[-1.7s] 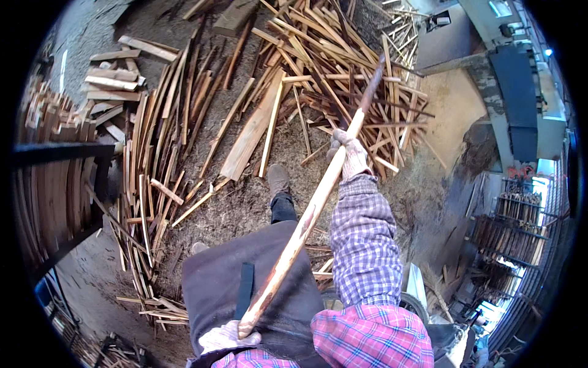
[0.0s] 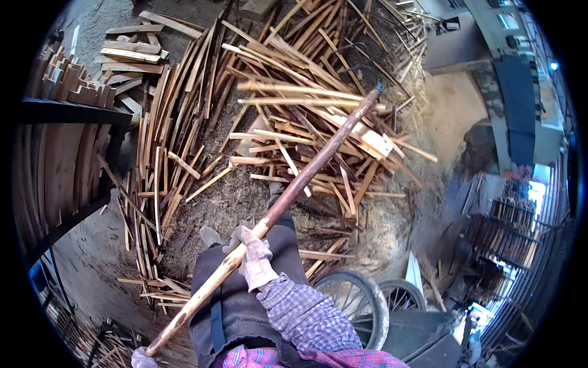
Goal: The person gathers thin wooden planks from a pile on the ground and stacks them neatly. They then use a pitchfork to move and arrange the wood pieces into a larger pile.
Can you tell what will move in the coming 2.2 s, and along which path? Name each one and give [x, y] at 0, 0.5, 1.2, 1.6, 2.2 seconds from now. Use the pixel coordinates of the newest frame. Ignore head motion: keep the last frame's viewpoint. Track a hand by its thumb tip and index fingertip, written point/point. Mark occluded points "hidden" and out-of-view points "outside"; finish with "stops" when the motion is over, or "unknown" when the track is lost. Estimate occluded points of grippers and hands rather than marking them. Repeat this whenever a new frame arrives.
long wooden-handled pitchfork: [278, 210] [366, 105] [325, 173] [312, 191] [293, 188]
wide pale wooden plank: [360, 133] [348, 113] [348, 113] [348, 113] [335, 117]
left hand: [151, 346]/[150, 350] [274, 251]/[259, 249] [230, 339]/[212, 339] [209, 361]/[197, 358] outside
right hand: [244, 227]/[244, 229] [357, 93]/[356, 98] [279, 203]/[279, 209] [284, 232]/[282, 230] [374, 130]/[388, 137]

